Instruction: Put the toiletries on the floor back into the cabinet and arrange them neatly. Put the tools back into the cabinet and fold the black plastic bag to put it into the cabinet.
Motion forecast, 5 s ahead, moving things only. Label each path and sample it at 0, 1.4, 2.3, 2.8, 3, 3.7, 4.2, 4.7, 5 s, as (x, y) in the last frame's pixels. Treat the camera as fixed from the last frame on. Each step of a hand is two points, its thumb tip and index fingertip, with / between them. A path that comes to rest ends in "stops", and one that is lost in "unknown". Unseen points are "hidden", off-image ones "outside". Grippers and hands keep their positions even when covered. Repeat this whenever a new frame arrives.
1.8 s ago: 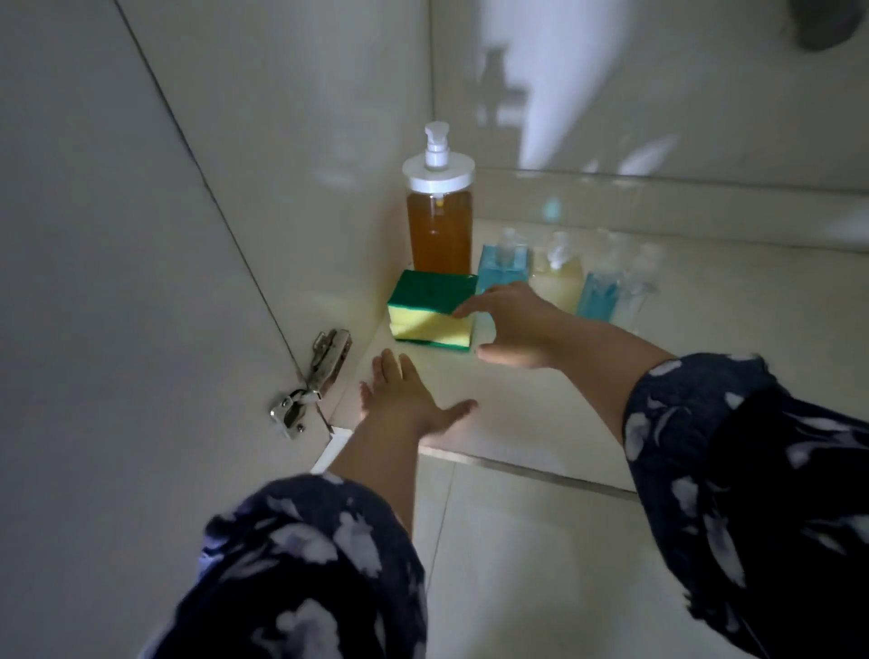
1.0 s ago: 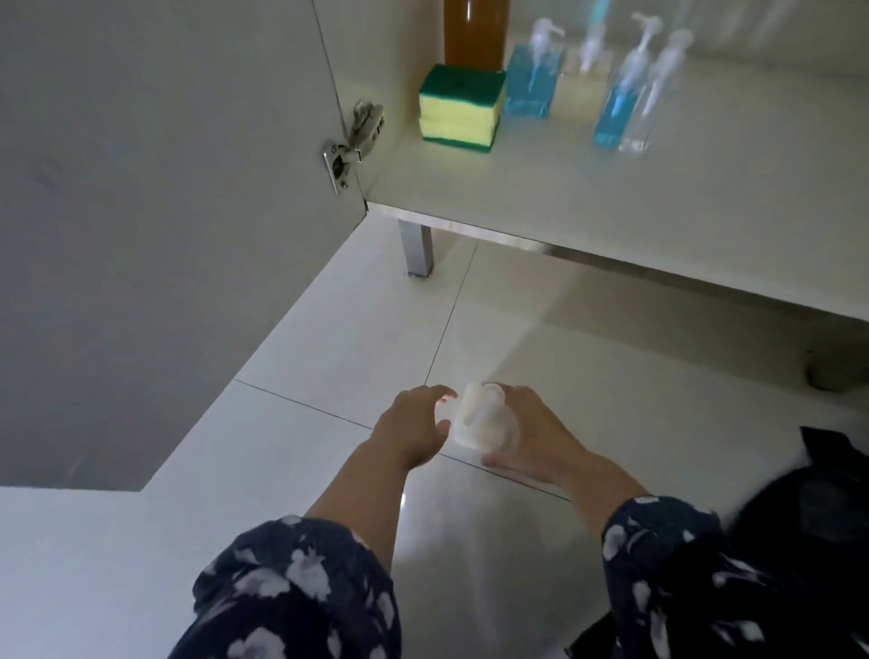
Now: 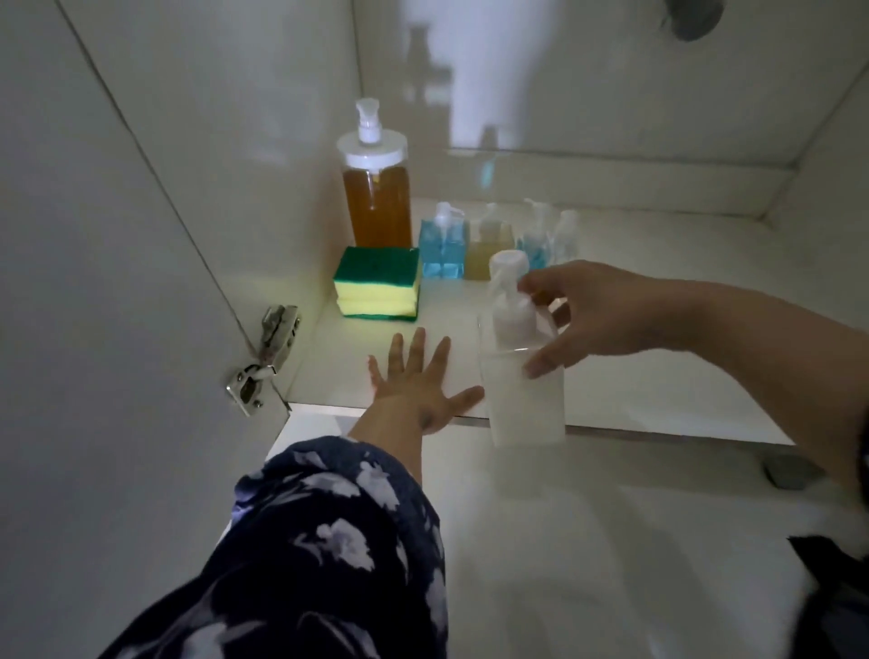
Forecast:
white pump bottle: (521, 370) (456, 261) stops
small hoe with long wooden handle: hidden hidden outside outside outside outside outside (788, 345) (788, 307)
trowel with wooden handle: hidden hidden outside outside outside hidden outside outside (832, 308)
left hand: (474, 388)/(444, 334) (513, 396)/(510, 359) outside outside outside unknown
right hand: (527, 366)/(501, 294) (584, 431)/(583, 390) outside outside outside unknown

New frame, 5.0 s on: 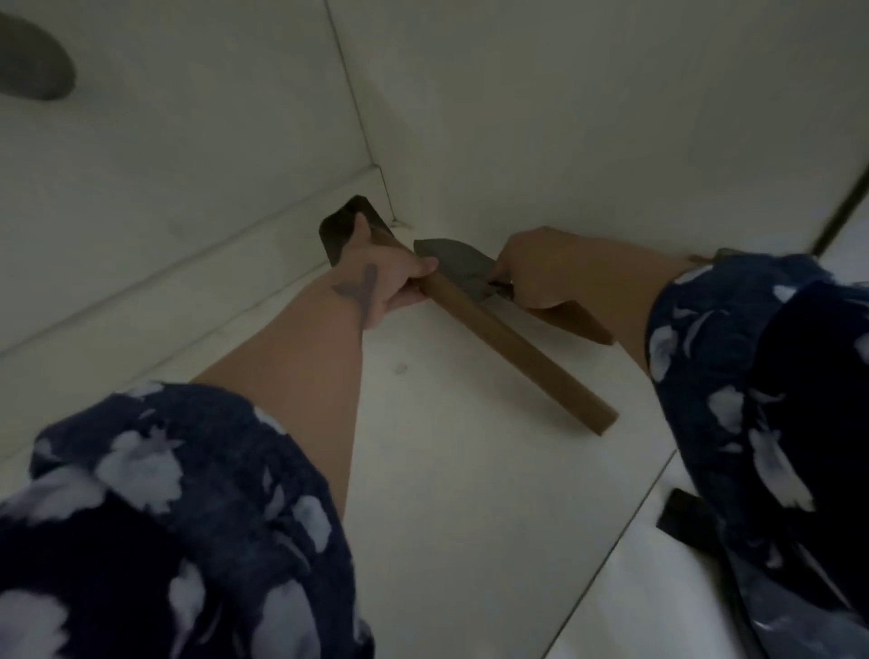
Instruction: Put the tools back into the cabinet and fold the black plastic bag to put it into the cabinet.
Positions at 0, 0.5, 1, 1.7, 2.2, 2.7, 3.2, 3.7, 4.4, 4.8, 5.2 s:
small hoe with long wooden handle: (471, 315) (473, 316) (457, 302) stops
black plastic bag: (767, 598) (767, 598) (767, 598) outside outside outside outside outside outside outside outside
left hand: (444, 268)/(371, 221) (434, 265)/(391, 250) outside/(661, 519) outside outside outside outside outside outside outside outside
right hand: (514, 287)/(501, 285) (523, 289)/(516, 284) outside outside outside outside outside outside outside outside outside

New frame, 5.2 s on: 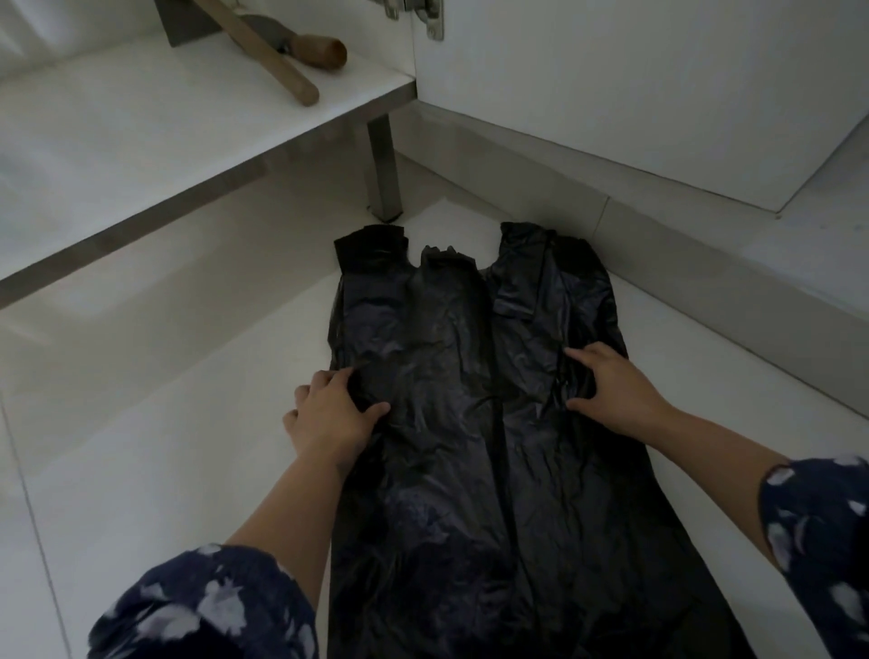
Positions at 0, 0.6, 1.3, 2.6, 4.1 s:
black plastic bag: (482, 455) (500, 504) (484, 496) (464, 479) (457, 488)
left hand: (384, 394)/(348, 359) (369, 445)/(353, 404) (313, 403)/(336, 360) (402, 439)/(394, 385) (387, 456)/(380, 398)
right hand: (559, 402)/(562, 342) (566, 444)/(553, 377) (563, 398)/(548, 328) (490, 450)/(477, 373) (509, 445)/(497, 384)

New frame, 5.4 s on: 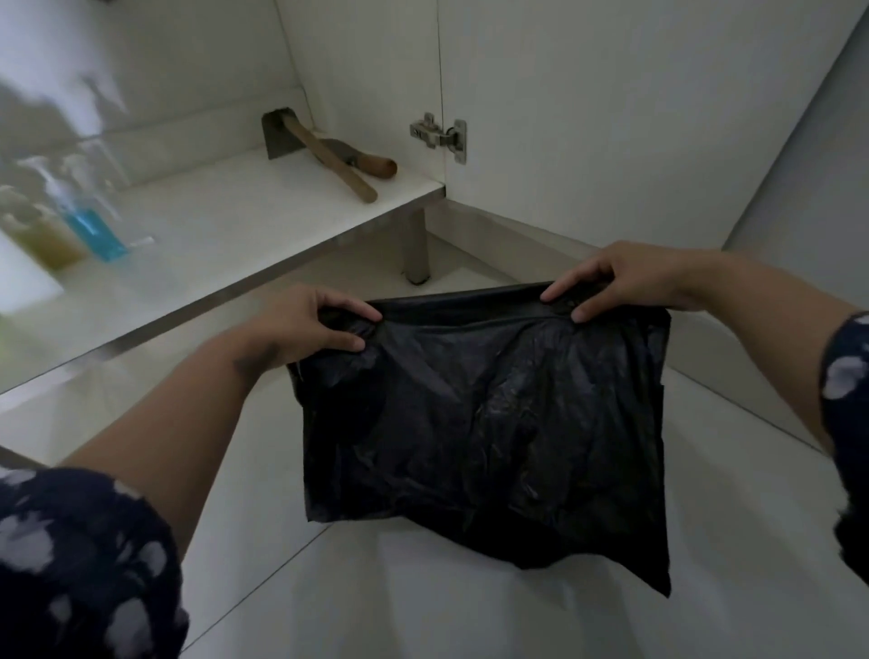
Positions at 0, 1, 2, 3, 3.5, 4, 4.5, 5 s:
black plastic bag: (489, 421) (499, 482) (454, 437) (450, 442) (446, 464) (421, 328) (275, 234) (163, 25)
left hand: (366, 344)/(384, 319) (429, 358)/(422, 339) (433, 419)/(421, 371) (421, 447)/(422, 380) (389, 428)/(395, 419) (316, 280)/(318, 263) (201, 227)/(202, 168) (116, 70)/outside
right hand: (572, 322)/(541, 299) (550, 399)/(529, 375) (486, 416)/(477, 371) (488, 442)/(486, 372) (501, 409)/(497, 397) (509, 232)/(488, 225) (341, 185)/(332, 121) outside

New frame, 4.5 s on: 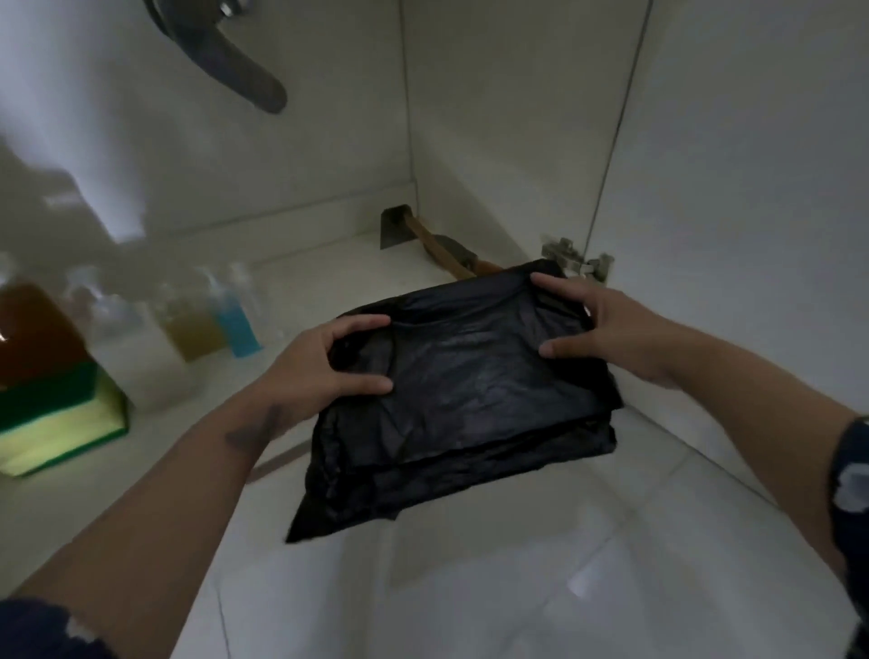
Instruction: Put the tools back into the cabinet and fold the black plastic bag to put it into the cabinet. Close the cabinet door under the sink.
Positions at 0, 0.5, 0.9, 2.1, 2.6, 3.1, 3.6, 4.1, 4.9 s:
black plastic bag: (462, 394) (374, 179) (377, 311) (376, 312) (374, 282) stops
left hand: (395, 384)/(397, 319) (321, 212)/(287, 135) (329, 313)/(319, 268) (384, 316)/(365, 293) (406, 346)/(402, 333) (404, 360)/(400, 346) outside/(73, 280) unknown
right hand: (536, 351)/(524, 279) (467, 133)/(431, 90) (436, 270)/(418, 251) (388, 300)/(384, 283) (446, 322)/(438, 307) (456, 348)/(447, 344) (178, 162)/(238, 232) unknown

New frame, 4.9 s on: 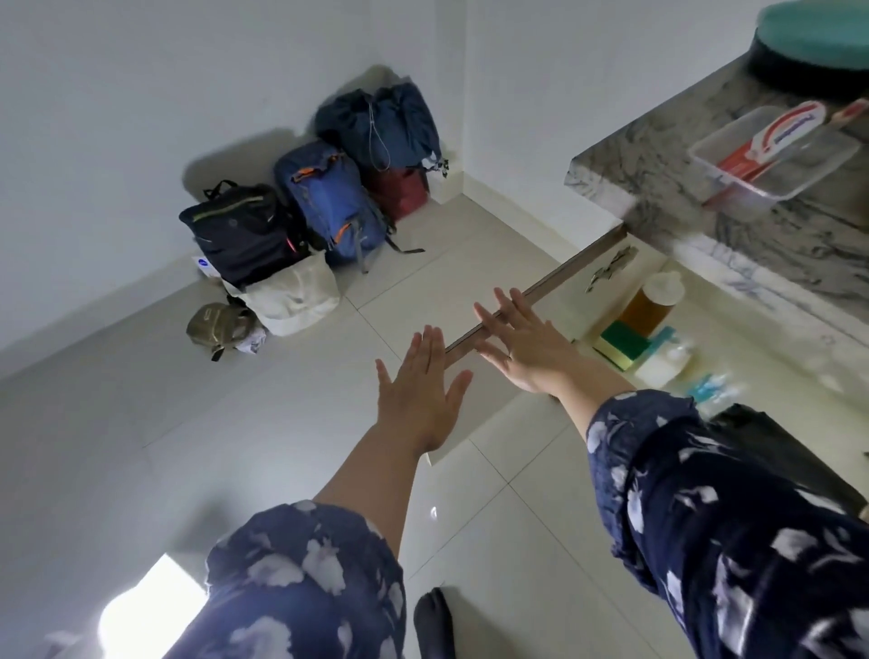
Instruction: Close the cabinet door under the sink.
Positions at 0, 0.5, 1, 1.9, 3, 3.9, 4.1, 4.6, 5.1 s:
light wood cabinet door: (523, 347) (583, 368) (657, 409) (683, 361) (681, 354) stops
left hand: (463, 367)/(432, 326) (619, 461)/(574, 412) (755, 416)/(739, 373) (775, 378)/(784, 333) outside outside outside outside outside
right hand: (476, 342)/(476, 300) (575, 406)/(569, 359) (749, 477)/(753, 413) (798, 421)/(845, 366) outside outside outside outside outside

